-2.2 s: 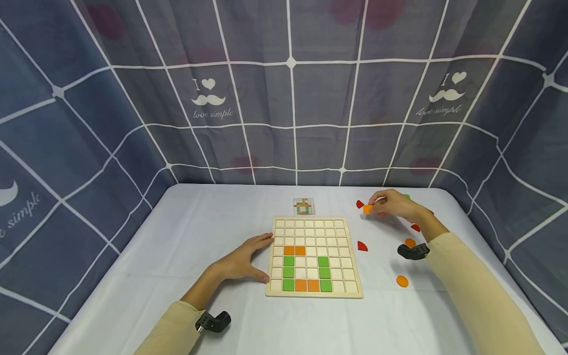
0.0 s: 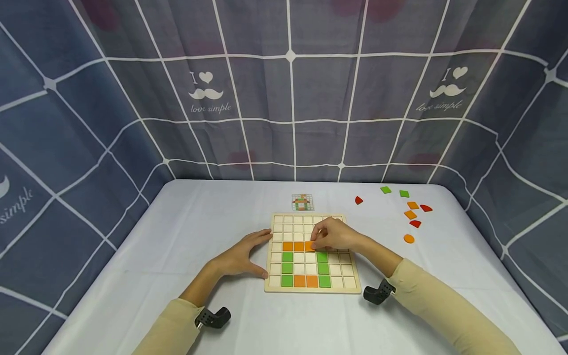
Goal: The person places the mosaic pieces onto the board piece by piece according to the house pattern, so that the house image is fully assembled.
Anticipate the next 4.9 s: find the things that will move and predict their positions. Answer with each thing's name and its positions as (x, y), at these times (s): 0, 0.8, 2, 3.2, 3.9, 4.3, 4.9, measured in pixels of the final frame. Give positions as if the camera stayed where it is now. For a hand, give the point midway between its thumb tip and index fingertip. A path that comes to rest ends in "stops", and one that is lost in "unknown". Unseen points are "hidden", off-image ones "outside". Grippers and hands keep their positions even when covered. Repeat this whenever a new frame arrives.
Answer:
orange square tile: (410, 214) (410, 214) (410, 214) (408, 213) (406, 212) (391, 208) (368, 213)
right hand: (311, 248) (320, 243) (381, 206) (412, 215) (408, 213) (392, 210) (368, 215)

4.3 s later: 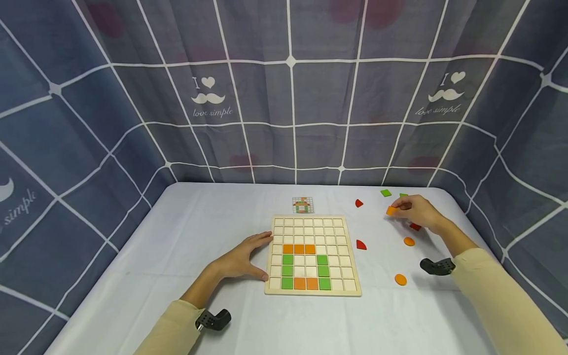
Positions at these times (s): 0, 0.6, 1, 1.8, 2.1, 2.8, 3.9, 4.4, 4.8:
orange square tile: (391, 211) (368, 216) (353, 224) (323, 248) stops
right hand: (392, 213) (368, 218) (353, 227) (324, 250) (322, 252) (319, 254) (353, 241) (356, 248) (359, 251)

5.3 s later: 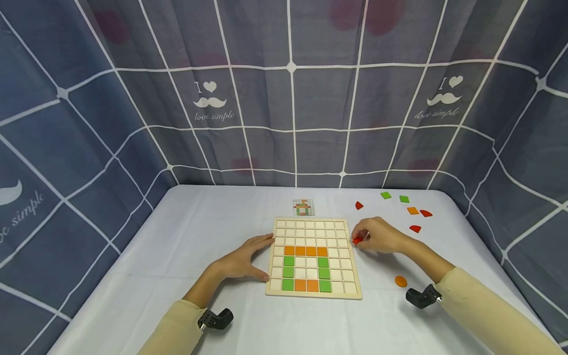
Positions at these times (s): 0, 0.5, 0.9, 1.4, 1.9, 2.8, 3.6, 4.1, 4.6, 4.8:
red quarter-circle tile: (358, 240) (327, 239) (305, 240) (282, 247) (278, 250) stops
right hand: (355, 246) (324, 246) (302, 246) (278, 251) (274, 255) (297, 244) (334, 234) (373, 224) (397, 222) (408, 226)

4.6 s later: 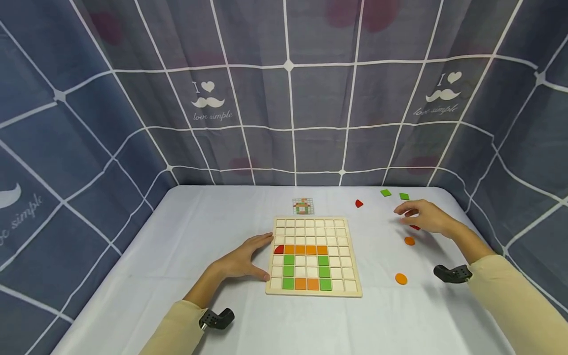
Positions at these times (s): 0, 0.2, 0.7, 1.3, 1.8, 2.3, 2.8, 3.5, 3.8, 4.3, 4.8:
red quarter-circle tile: (416, 228) (416, 228) (417, 226) (416, 221) (391, 219) (366, 230) (346, 240) (333, 248) stops
right hand: (398, 219) (408, 223) (415, 230) (412, 225) (388, 224) (365, 234) (342, 246) (327, 254) (327, 254) (328, 255) (331, 250)

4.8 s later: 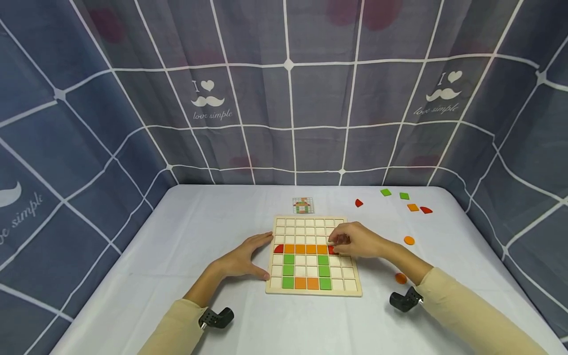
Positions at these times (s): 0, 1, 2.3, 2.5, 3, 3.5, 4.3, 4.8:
green square tile: (385, 192) hidden (384, 195) (384, 196) (384, 197) (372, 202) (340, 213) (320, 224)
right hand: (331, 249) (375, 196) (386, 195) (385, 195) (385, 198) (374, 202) (341, 214) (322, 225)

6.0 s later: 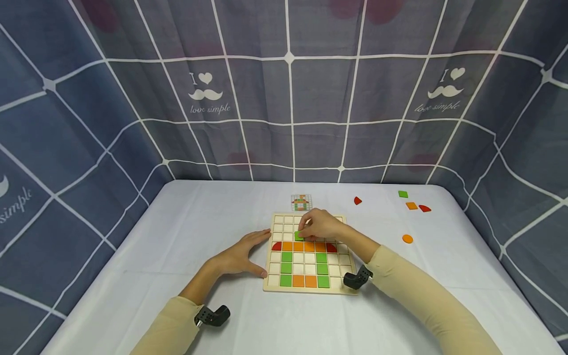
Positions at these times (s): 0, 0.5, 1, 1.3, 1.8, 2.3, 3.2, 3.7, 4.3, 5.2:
green square tile: (403, 194) (403, 194) (403, 194) (403, 194) (403, 194) (403, 194) (403, 195) (404, 198) (397, 193) (363, 207)
right hand: (297, 237) (296, 238) (297, 241) (299, 240) (320, 227) (364, 201) (405, 194) (404, 198) (396, 192) (363, 206)

